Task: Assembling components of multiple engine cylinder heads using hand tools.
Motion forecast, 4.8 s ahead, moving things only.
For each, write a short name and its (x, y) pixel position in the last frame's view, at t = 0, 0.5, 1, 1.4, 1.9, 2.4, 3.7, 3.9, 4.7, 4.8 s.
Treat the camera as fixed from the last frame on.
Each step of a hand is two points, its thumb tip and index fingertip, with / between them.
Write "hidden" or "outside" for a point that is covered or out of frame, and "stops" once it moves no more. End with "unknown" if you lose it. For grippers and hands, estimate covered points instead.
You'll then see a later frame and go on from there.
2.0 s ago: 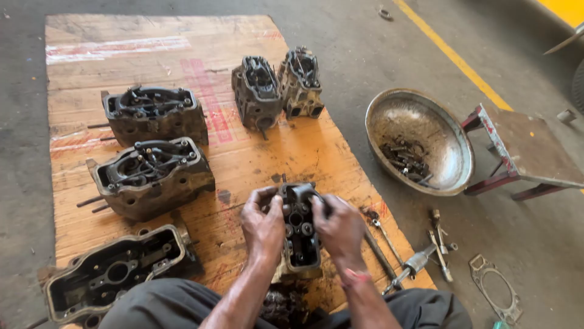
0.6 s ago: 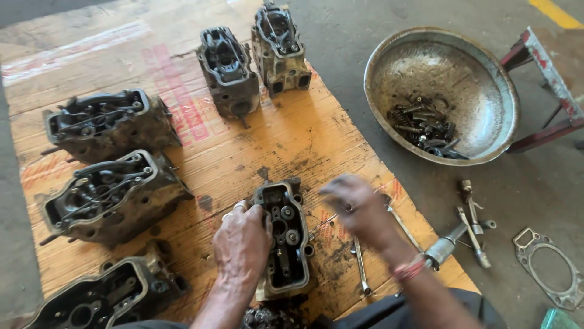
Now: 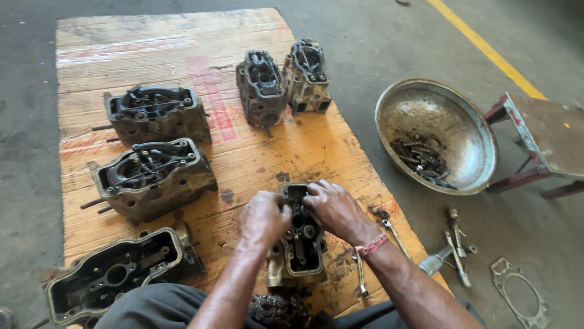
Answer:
handful of small valve parts: hidden (334, 210) (379, 206) (341, 224) (344, 222) (354, 214) (344, 221) (345, 221) (349, 220) (350, 219)
left hand: (288, 207)/(284, 204) (281, 209)/(286, 205) (283, 208)/(289, 207) (295, 206)/(295, 201) (314, 232)/(311, 232) (312, 232)/(309, 221) (311, 231)/(308, 233) (315, 236)/(311, 224) (318, 229)/(314, 228) (315, 235)/(317, 233)
right hand: (308, 208)/(310, 207) (332, 211)/(330, 212) (390, 203)/(383, 194) (336, 229)/(339, 226) (339, 223)/(339, 225) (361, 213)/(354, 210) (354, 218)/(346, 214) (353, 218)/(346, 214) (355, 216)/(351, 213) (357, 216)/(351, 212)

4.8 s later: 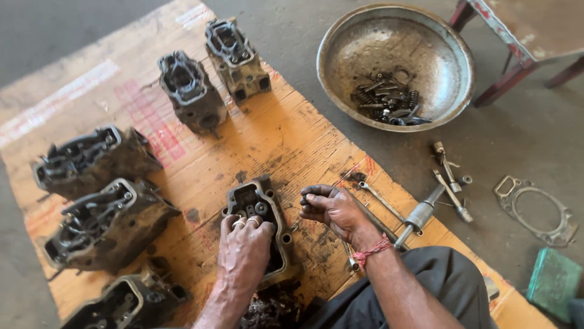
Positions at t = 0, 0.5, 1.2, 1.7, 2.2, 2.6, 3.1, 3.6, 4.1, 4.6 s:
handful of small valve parts: (307, 200) (307, 199) (306, 205) (301, 215) (300, 211) (301, 208) (303, 208) hidden hidden hidden
left hand: (264, 234)/(268, 231) (271, 239)/(262, 230) (239, 217)/(238, 208) (219, 210)/(219, 200) (253, 223)/(247, 218) (262, 228)/(249, 215) (265, 226)/(248, 217) (197, 188)/(210, 197) (186, 191)/(200, 196) (189, 201)/(201, 205)
right hand: (312, 195)/(307, 192) (313, 194)/(307, 190) (304, 199)/(303, 204) (300, 204)/(298, 207) (303, 199)/(300, 202) (302, 195)/(299, 200) (304, 194)/(301, 198) (248, 234)/(251, 231) (234, 241)/(233, 239) (265, 223)/(267, 216)

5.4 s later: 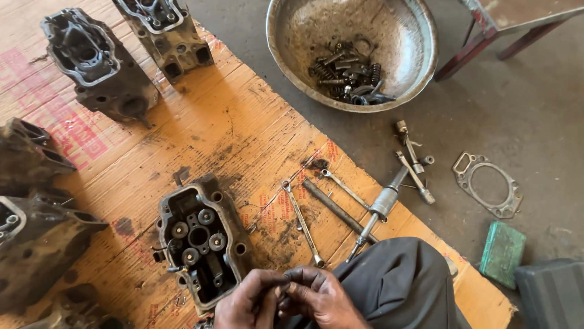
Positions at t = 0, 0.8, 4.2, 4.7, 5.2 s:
long silver ring spanner: (302, 223) (302, 223) (302, 223) (302, 223) (323, 206)
handful of small valve parts: (283, 292) (290, 269) (332, 78) hidden hidden
right hand: (291, 283)/(282, 281) (307, 263)/(288, 259) (332, 79)/(325, 73) (295, 205)/(289, 193) (324, 221)/(330, 224)

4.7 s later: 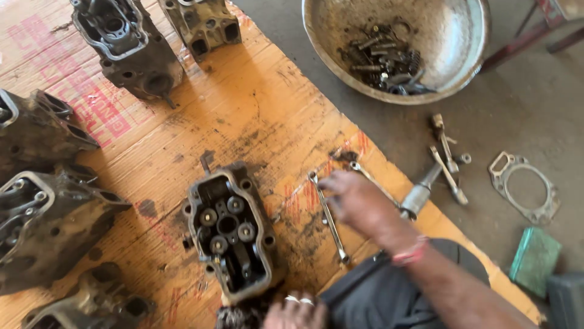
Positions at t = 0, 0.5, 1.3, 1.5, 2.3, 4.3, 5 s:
cylinder head with four valve springs: (232, 233) (232, 233) (232, 233) (232, 233) (250, 252) (322, 223) (265, 235)
greasy black rag: (245, 317) outside (207, 328) stops
long silver ring spanner: (329, 219) (353, 204) (372, 226) stops
left hand: (309, 318)/(305, 305) outside (211, 327)/(196, 318) (223, 275)/(187, 237) (168, 194)/(195, 181) unknown
right hand: (328, 198)/(321, 185) (354, 217)/(360, 220) (312, 284)/(318, 286) (305, 294)/(307, 250) (299, 308)/(294, 249) (335, 193)/(325, 178) (325, 237)/(335, 213)

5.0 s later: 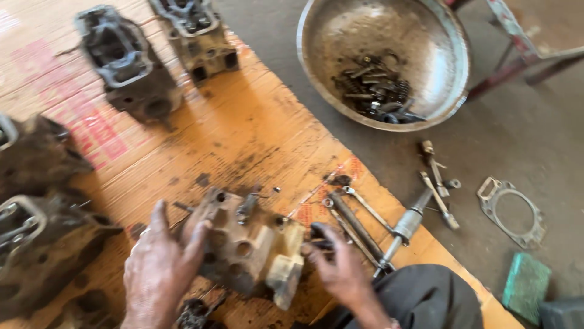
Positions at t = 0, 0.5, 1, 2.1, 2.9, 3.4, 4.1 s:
cylinder head with four valve springs: (246, 247) (235, 245) (238, 247) (210, 304) outside (227, 260) (225, 262)
left hand: (205, 226)/(159, 204) (190, 200)/(158, 195) (191, 202)/(167, 195) (111, 260)/(118, 254) (137, 251)/(137, 225) (163, 196)/(147, 186) (169, 269)/(171, 248)
right hand: (304, 246)/(314, 224) (297, 241)/(302, 234) (288, 239)/(289, 224) (278, 288)/(282, 270) outside/(255, 281) (300, 273)/(303, 247) (269, 276)/(270, 256)

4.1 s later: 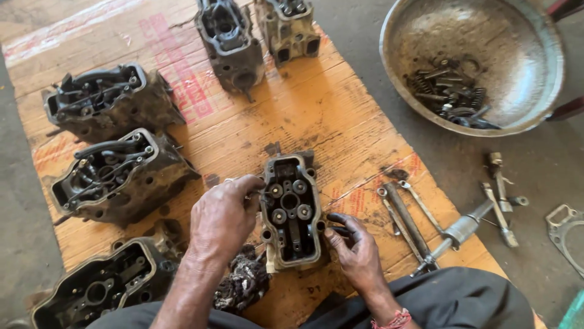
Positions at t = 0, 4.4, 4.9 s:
cylinder head with four valve springs: (294, 210) (303, 231) (303, 231)
phone in black flip case: hidden (286, 299) (302, 306)
right hand: (327, 231)/(329, 217) (315, 293)/(297, 279) unknown

